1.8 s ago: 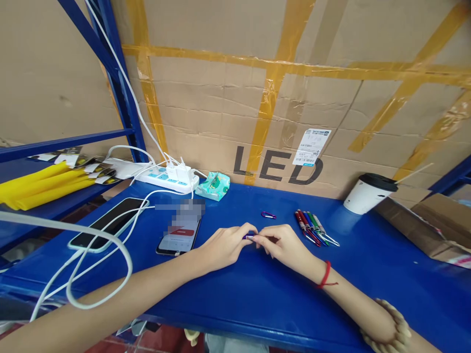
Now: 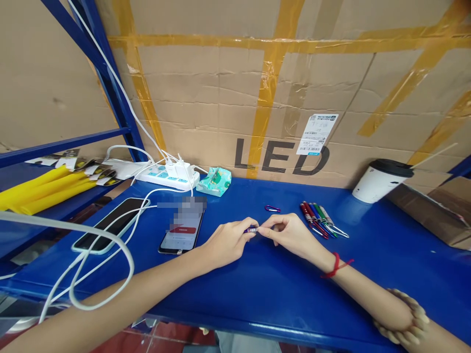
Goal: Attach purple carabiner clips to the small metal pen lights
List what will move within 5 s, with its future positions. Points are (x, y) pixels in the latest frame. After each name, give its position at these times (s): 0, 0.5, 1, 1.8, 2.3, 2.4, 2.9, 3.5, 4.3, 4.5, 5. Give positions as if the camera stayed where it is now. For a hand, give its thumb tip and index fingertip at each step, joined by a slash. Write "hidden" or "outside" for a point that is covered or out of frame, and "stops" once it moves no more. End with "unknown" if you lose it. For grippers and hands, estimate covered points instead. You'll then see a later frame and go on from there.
purple metal pen light: (252, 230) (253, 229) (253, 234) (252, 233) (250, 229) (249, 228) (244, 222) (240, 214) (249, 221) (251, 224) (241, 215)
purple carabiner clip: (273, 209) (273, 209) (273, 209) (273, 209) (273, 209) (273, 209) (273, 208) (260, 217) (263, 223) (265, 225) (260, 225)
left hand: (252, 232)/(257, 230) (255, 230)/(259, 235) (254, 236)/(259, 236) (252, 236)/(252, 238) (254, 231)/(260, 226) (254, 231)/(260, 225) (254, 222)/(255, 224) (248, 213)/(243, 229) (251, 221)/(248, 229) (255, 225)/(250, 230) (248, 215)/(244, 227)
right hand: (255, 228)/(259, 234) (265, 228)/(261, 229) (259, 232)/(263, 234) (257, 233)/(262, 237) (257, 227)/(261, 229) (257, 226)/(261, 228) (273, 213)/(272, 206) (266, 218)/(265, 219) (259, 226)/(260, 225) stops

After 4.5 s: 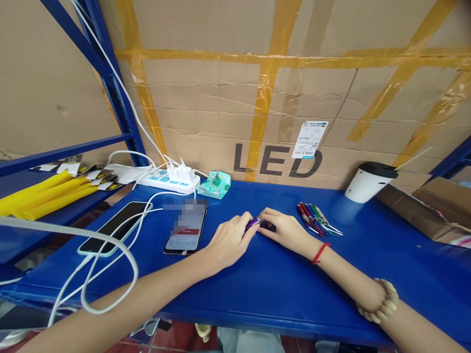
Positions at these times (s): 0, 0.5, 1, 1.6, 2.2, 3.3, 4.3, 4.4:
purple metal pen light: (252, 224) (243, 215) (245, 228) (240, 228) (239, 214) (246, 224) stops
purple carabiner clip: (265, 225) (260, 225) (264, 216) (263, 218) (259, 224) (265, 211) (260, 212) (259, 212)
left hand: (256, 224)/(251, 229) (250, 215)/(245, 227) (248, 230)/(249, 224) (248, 234)/(239, 227) (251, 214)/(242, 224) (265, 232)/(246, 232) stops
right hand: (258, 227)/(259, 227) (258, 226)/(259, 227) (265, 219)/(267, 221) (265, 222)/(265, 221) (259, 223)/(258, 225) (268, 216)/(260, 214) (263, 220)/(254, 213) (263, 222)/(253, 213)

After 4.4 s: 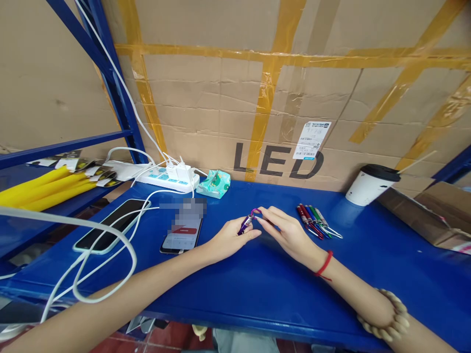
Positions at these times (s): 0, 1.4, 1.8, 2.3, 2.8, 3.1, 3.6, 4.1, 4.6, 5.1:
purple metal pen light: (245, 226) (247, 229) (281, 213) (297, 209) (302, 206) (301, 205) (302, 207) (265, 220) (247, 227) (242, 217)
purple carabiner clip: (258, 213) (261, 230) hidden hidden hidden hidden hidden hidden hidden hidden
left hand: (261, 231)/(244, 233) (249, 231)/(250, 228) (246, 224)/(246, 218) (245, 227)/(249, 223) (244, 225)/(248, 222) (243, 222)/(247, 220) (243, 221)/(247, 220) (249, 223)/(252, 213) (246, 229)/(246, 227) (280, 267)/(285, 244)
right hand: (261, 223)/(252, 213) (254, 231)/(250, 229) (288, 218)/(287, 218) (293, 212)/(305, 200) (300, 207)/(306, 201) (301, 210)/(309, 206) (304, 214)/(304, 211) (271, 214)/(269, 217) (257, 240)/(254, 223) (267, 200)/(257, 204)

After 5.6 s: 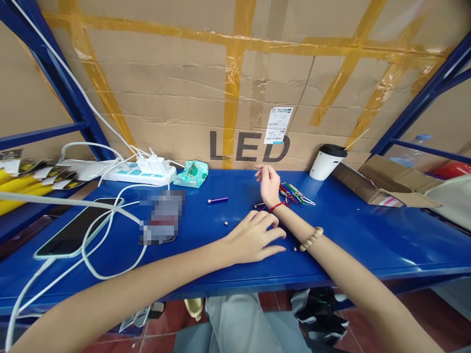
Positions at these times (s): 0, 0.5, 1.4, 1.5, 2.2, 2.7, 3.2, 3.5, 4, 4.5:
purple carabiner clip: (261, 206) (261, 206) (260, 204) (260, 203) (258, 198) (255, 198) (237, 195) stops
pen light end cap: (255, 207) (255, 207) (255, 207) (255, 207) (252, 201) (250, 200) (233, 195) (232, 194) stops
left hand: (287, 252)/(285, 237) (286, 231)/(283, 233) (229, 201)/(227, 197) (229, 198)/(228, 196) (248, 223)/(247, 209) (238, 203)/(241, 201) (237, 201)/(236, 202) (237, 198)/(238, 201) (229, 191)/(232, 199) (228, 190)/(228, 200)
right hand: (265, 166)/(256, 170) (274, 167)/(267, 168) (257, 214)/(252, 205) (255, 210)/(254, 206) (252, 205)/(252, 199) (252, 201)/(255, 202) (237, 193)/(235, 196) (238, 189)/(231, 190) (236, 192)/(229, 190) (237, 192)/(237, 193)

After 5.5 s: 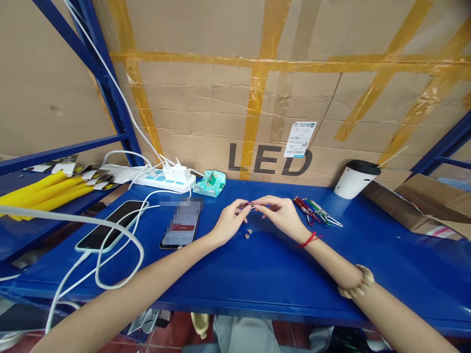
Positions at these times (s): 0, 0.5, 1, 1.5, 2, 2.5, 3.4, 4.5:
purple carabiner clip: (252, 205) (255, 208) (252, 208) (250, 205) (251, 204) (248, 207) (250, 207) (265, 202)
pen light end cap: (247, 204) (247, 204) (246, 203) (246, 203) (246, 202) hidden hidden (240, 195)
left hand: (252, 206)/(251, 205) (249, 204)/(250, 210) (250, 205)/(253, 208) (248, 207)/(252, 206) (244, 204)/(248, 204) (245, 202)/(248, 212) (248, 203)/(250, 215) (244, 200)/(243, 195)
right hand: (255, 206)/(251, 205) (254, 211)/(246, 204) (254, 213)/(243, 203) (256, 209)/(247, 201) (257, 204)/(248, 198) (252, 214)/(242, 200) (251, 214)/(246, 206) (262, 203)/(259, 206)

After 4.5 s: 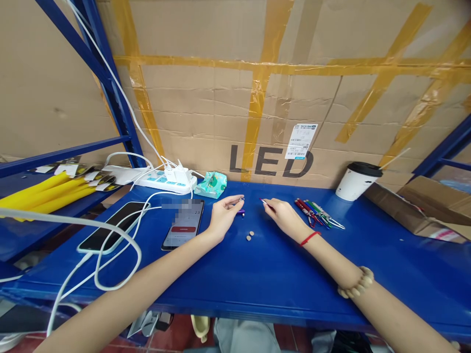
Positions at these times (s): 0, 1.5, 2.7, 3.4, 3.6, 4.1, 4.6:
purple metal pen light: (241, 213) (241, 202) (243, 209) (244, 211) (242, 207) stops
pen light end cap: (242, 197) hidden (255, 221) (255, 221) hidden hidden hidden
silver button battery: (252, 233) (252, 233) (252, 233) (252, 233) (252, 233) (250, 232) (249, 217)
left hand: (246, 202)/(245, 196) (244, 206)/(243, 202) (248, 210)/(252, 206) (248, 211)/(254, 208) (246, 209)/(250, 206) stops
right hand: (263, 204)/(261, 208) (247, 224)/(241, 224) (256, 207)/(252, 206) (255, 211)/(252, 212) (253, 213)/(250, 202) (251, 237)/(247, 231) (253, 220)/(249, 221)

